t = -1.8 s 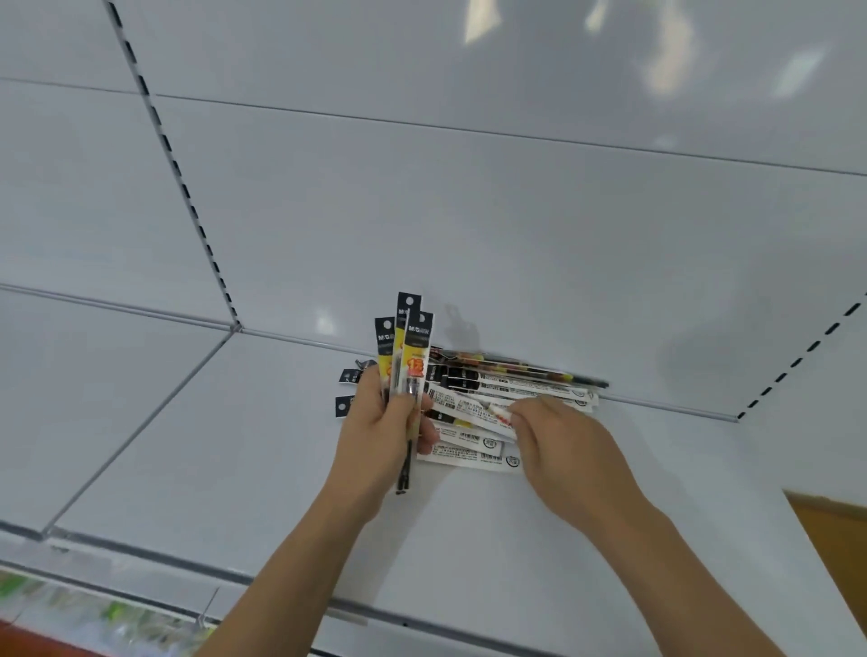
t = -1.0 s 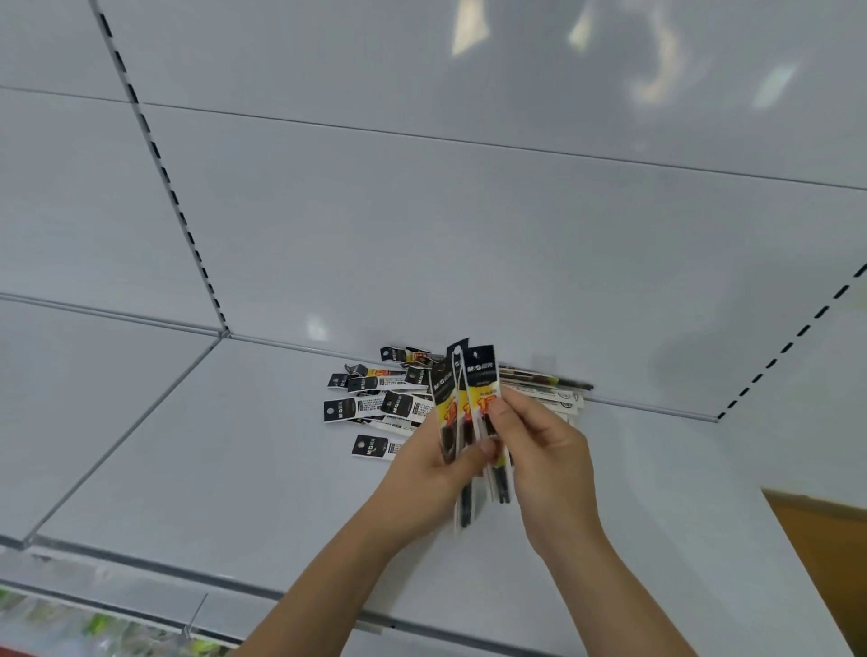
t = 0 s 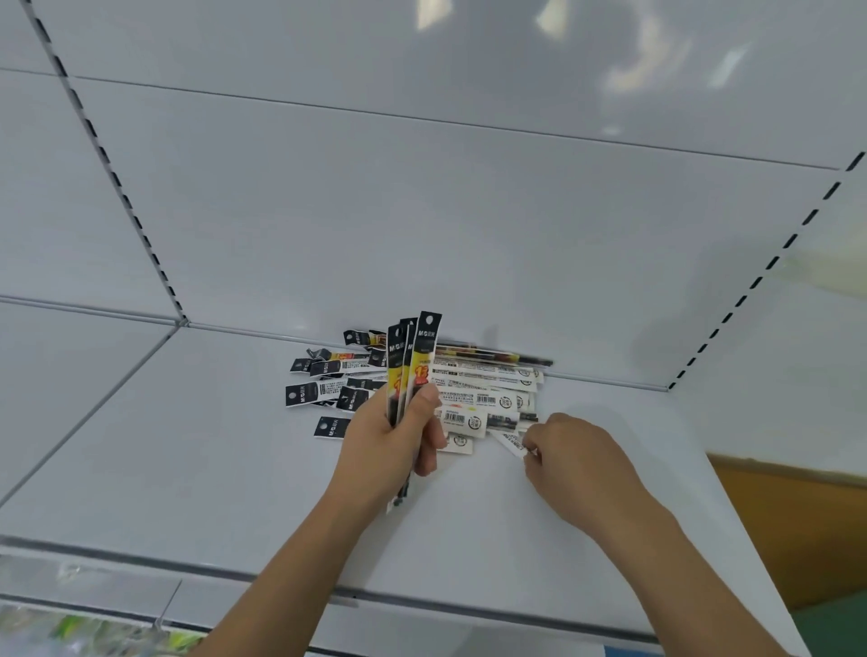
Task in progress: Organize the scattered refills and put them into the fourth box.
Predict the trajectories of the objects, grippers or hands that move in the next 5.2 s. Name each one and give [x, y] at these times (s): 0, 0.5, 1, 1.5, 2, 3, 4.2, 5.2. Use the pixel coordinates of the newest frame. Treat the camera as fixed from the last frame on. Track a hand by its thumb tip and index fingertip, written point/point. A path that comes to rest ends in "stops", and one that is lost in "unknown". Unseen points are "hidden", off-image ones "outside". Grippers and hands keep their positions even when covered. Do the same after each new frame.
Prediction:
bunch of packaged pen refills: [409, 393] [411, 401] [358, 398] [312, 407] [299, 402] [298, 405] [299, 401] [374, 399]
bunch of packaged pen refills: hidden hidden hidden hidden hidden [403, 415] [416, 384] [495, 417]
single packaged pen refill: [513, 448] [555, 420] [440, 417] hidden hidden hidden hidden hidden
left hand: [429, 388]/[436, 423] [425, 385]/[436, 401] [374, 384]/[384, 416] [327, 390]/[341, 419] [315, 388]/[329, 413] [316, 388]/[333, 410] [324, 387]/[332, 418] [417, 401]/[413, 429]
right hand: [537, 453]/[531, 459] [562, 423]/[569, 414] [457, 387]/[438, 384] [411, 451]/[409, 427] [401, 438]/[405, 431] [407, 425]/[411, 426] [409, 398]/[395, 413] [449, 408]/[451, 406]

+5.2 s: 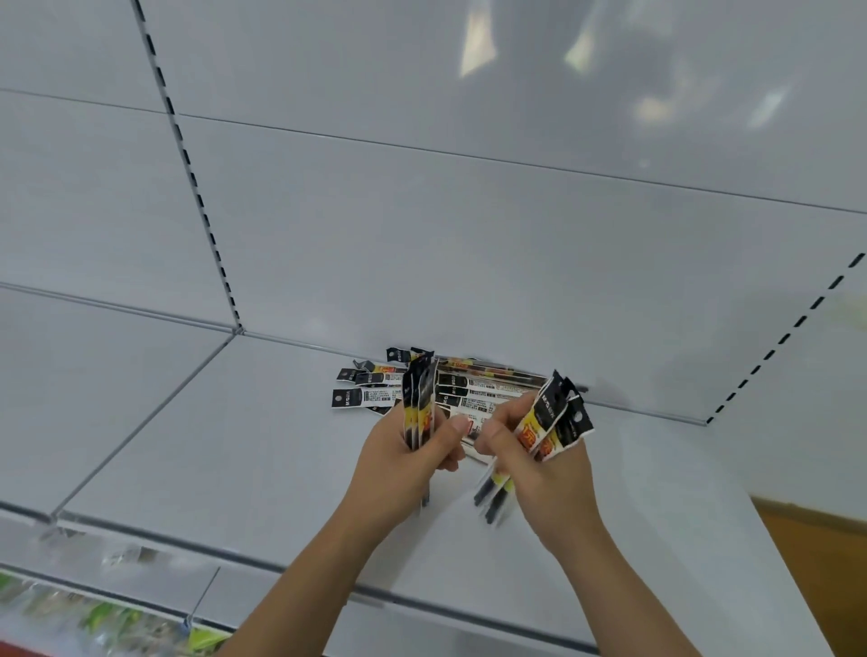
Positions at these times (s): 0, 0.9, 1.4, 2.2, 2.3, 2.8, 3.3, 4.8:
bunch of packaged pen refills: [420, 413] [443, 430] [395, 429] outside outside outside outside outside
bunch of packaged pen refills: [536, 438] [591, 446] [542, 451] outside outside outside outside outside
left hand: [461, 417]/[454, 445] [476, 452]/[470, 474] [413, 446]/[413, 466] outside outside outside outside outside
right hand: [491, 426]/[494, 424] [514, 433]/[519, 472] [495, 436]/[491, 466] outside outside outside outside outside

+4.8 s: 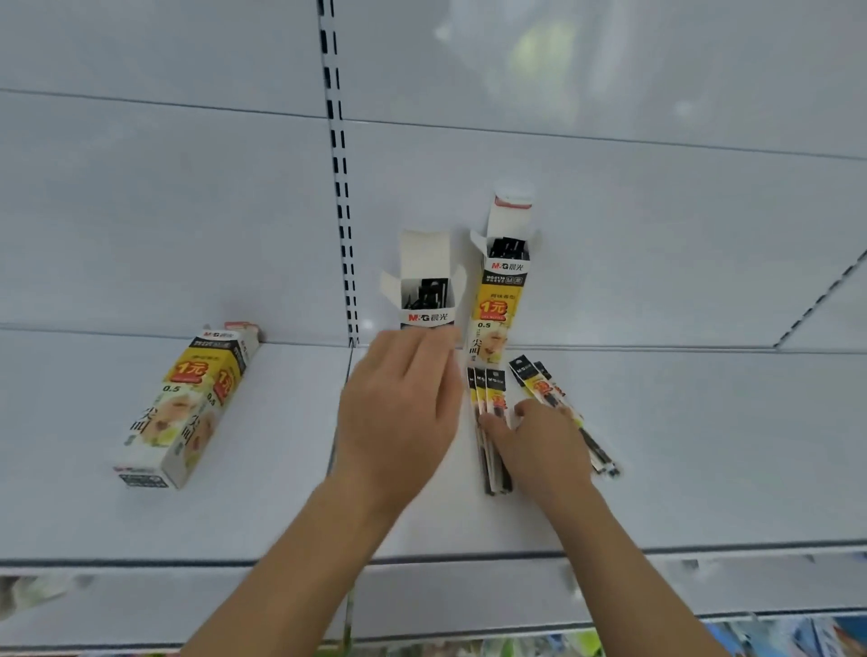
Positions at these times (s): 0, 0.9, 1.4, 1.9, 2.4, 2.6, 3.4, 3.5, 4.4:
bunch of packaged pen refills: [489, 427] [489, 429] [486, 434] [540, 310] [516, 199] [501, 204] hidden hidden hidden
pair of packaged pen refills: hidden hidden hidden [479, 449] [479, 449] [479, 449] [479, 449] [479, 449] [487, 432]
open yellow and white refill box: [427, 325] [428, 353] [434, 361] [436, 363] [433, 366] [433, 368] [434, 363] [433, 361] [434, 353]
left hand: [443, 353]/[449, 339] [428, 321]/[420, 292] [425, 342]/[424, 335] [435, 347]/[433, 324] [441, 360]/[427, 338] [441, 360]/[423, 335] [437, 341]/[419, 288] [435, 338]/[420, 291] [427, 322]/[414, 278]
right hand: [485, 412]/[517, 438] [471, 434]/[501, 440] [480, 427]/[503, 432] [534, 298]/[536, 333] [509, 197]/[494, 221] [495, 213]/[480, 221] [456, 284]/[433, 269] [455, 299]/[432, 296] [476, 412]/[487, 428]

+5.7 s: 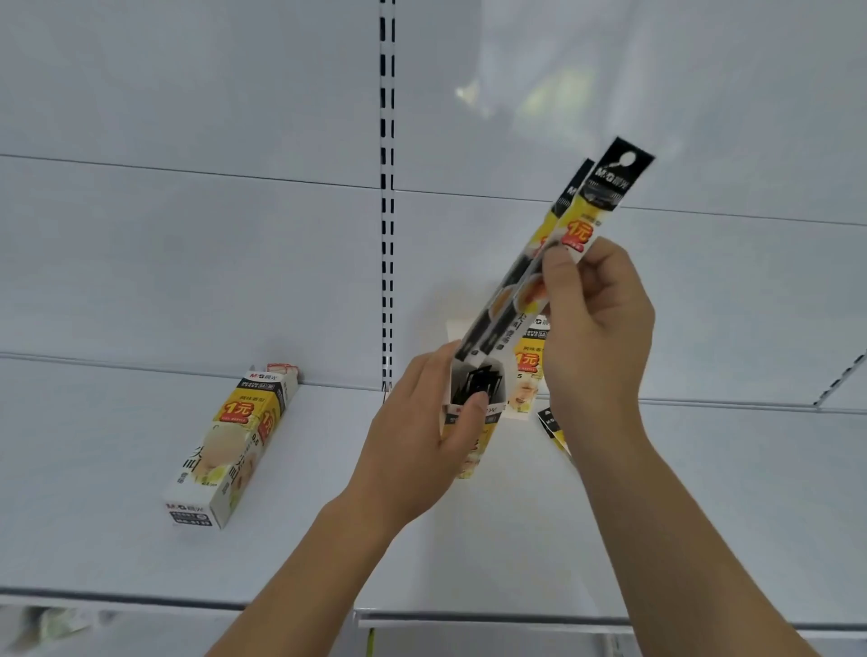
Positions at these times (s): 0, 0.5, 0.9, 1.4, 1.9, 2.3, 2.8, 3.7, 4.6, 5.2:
bunch of packaged pen refills: [558, 436] [558, 436] [558, 436] [558, 436] [558, 436] [589, 466] [597, 475] [619, 401] [530, 247] [511, 270]
pair of packaged pen refills: [545, 257] [522, 269] [484, 304] hidden hidden hidden hidden hidden hidden hidden
open yellow and white refill box: [473, 415] [470, 414] [466, 414] [468, 411] [468, 408] [498, 412] [501, 414] [500, 415] [485, 419] [488, 419]
left hand: [479, 393]/[471, 347] [476, 394]/[463, 345] [469, 388]/[460, 341] [470, 379]/[456, 337] [469, 368]/[463, 334] [501, 375]/[492, 342] [504, 379]/[490, 344] [502, 379]/[489, 344] [493, 398]/[479, 351] [496, 397]/[493, 347]
right hand: [561, 255]/[545, 258] [537, 267]/[525, 266] [492, 309]/[489, 284] [483, 332]/[475, 325] [549, 336]/[535, 338] [571, 460]/[582, 459] [585, 459]/[593, 464] [610, 376]/[611, 409] [544, 250]/[538, 239] [527, 276]/[522, 261]

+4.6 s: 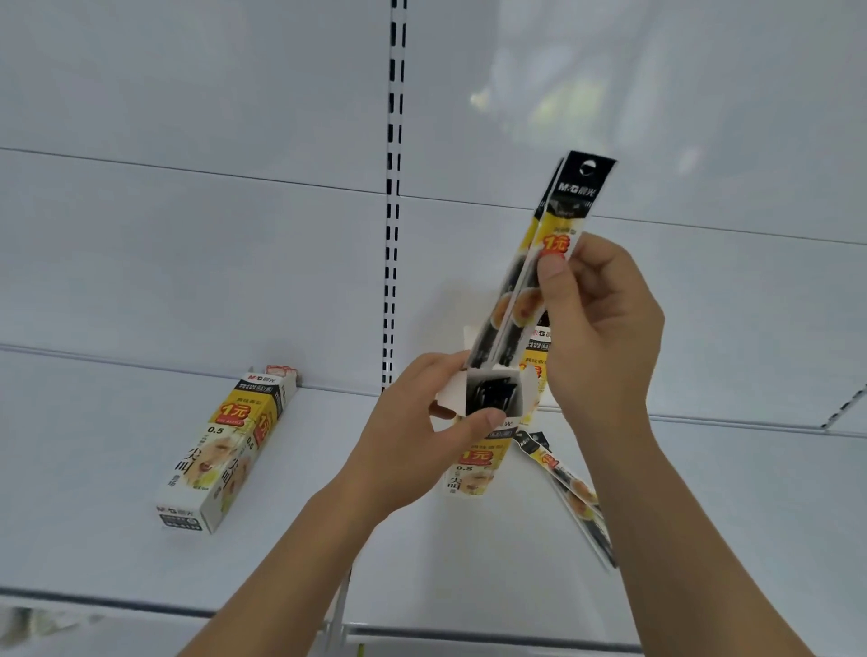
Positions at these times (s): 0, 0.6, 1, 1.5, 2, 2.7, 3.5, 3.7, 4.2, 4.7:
bunch of packaged pen refills: [534, 268] [514, 293] [486, 341] hidden hidden hidden hidden hidden hidden hidden
pair of packaged pen refills: [572, 494] [572, 494] [572, 494] [572, 494] [572, 494] [581, 484] [678, 283] [599, 254] [538, 282] [522, 299]
left hand: [493, 411]/[481, 362] [497, 410]/[495, 360] [491, 407]/[483, 354] [493, 402]/[483, 349] [485, 391]/[473, 344] [496, 389]/[480, 341] [503, 411]/[483, 352] [504, 413]/[483, 358] [501, 410]/[491, 364] [498, 406]/[493, 367]
right hand: [550, 263]/[545, 252] [533, 288]/[527, 274] [509, 326]/[512, 294] [504, 369]/[482, 362] [518, 373]/[494, 349] [564, 465]/[575, 467] [667, 271]/[645, 294] [580, 253]/[564, 258] [533, 284]/[517, 284] [520, 296]/[500, 296]

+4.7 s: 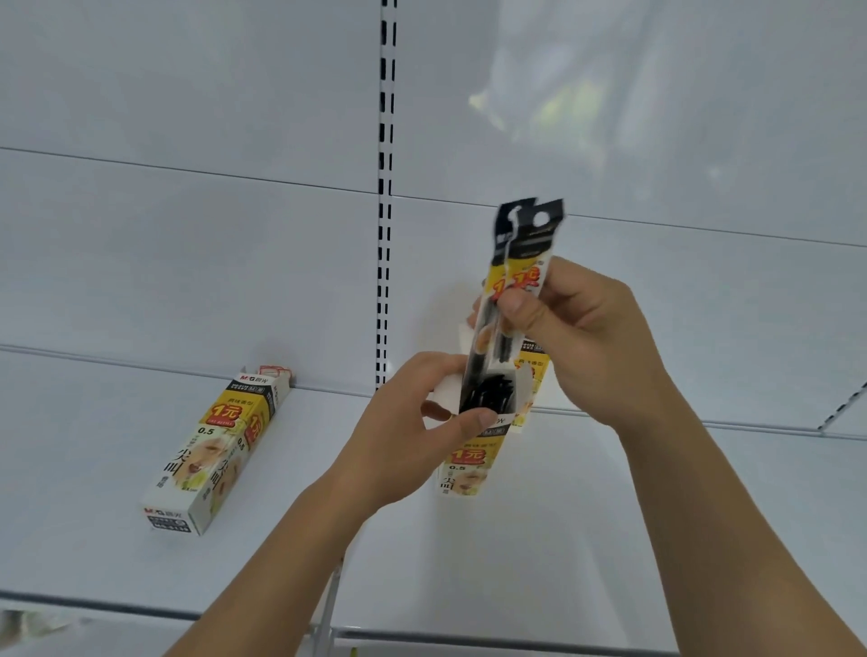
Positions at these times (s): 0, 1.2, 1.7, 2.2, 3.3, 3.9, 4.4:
pair of packaged pen refills: [508, 301] [520, 300] [600, 247] [514, 331] [605, 266] [550, 294] [510, 333]
left hand: [488, 408]/[484, 369] [486, 401]/[470, 370] [484, 396]/[467, 366] [490, 401]/[464, 355] [488, 405]/[488, 372] [485, 406]/[476, 393] [487, 404]/[472, 350]
right hand: [510, 297]/[490, 298] [508, 295]/[493, 283] [574, 262]/[555, 261] [478, 350]/[495, 367] [613, 218]/[562, 247] [530, 287]/[522, 297] [510, 327]/[508, 309]

